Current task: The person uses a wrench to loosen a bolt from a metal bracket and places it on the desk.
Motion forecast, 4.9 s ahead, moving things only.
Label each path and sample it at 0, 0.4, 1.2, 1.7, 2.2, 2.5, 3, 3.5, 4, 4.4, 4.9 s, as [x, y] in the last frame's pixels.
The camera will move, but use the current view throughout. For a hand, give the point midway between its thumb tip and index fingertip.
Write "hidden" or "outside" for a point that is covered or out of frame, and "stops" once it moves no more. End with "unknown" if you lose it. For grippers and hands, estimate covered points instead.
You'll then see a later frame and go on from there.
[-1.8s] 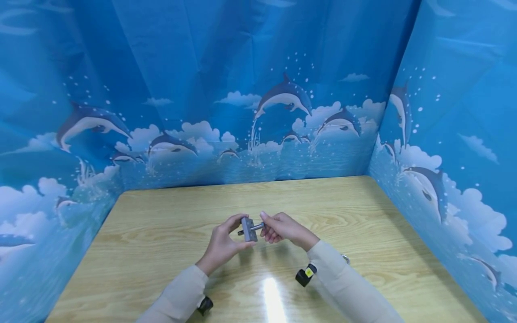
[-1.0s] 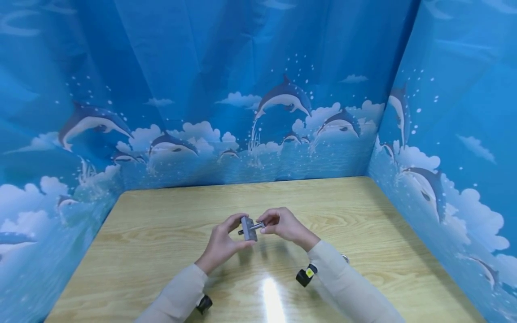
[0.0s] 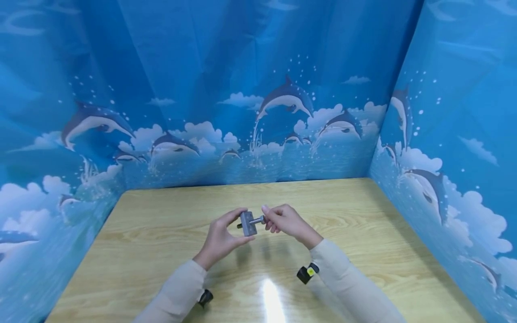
right hand: [262, 217] [258, 219] [259, 214] [258, 221] [259, 222] [256, 217] [259, 225] [259, 225] [257, 221] [261, 224] [259, 228]

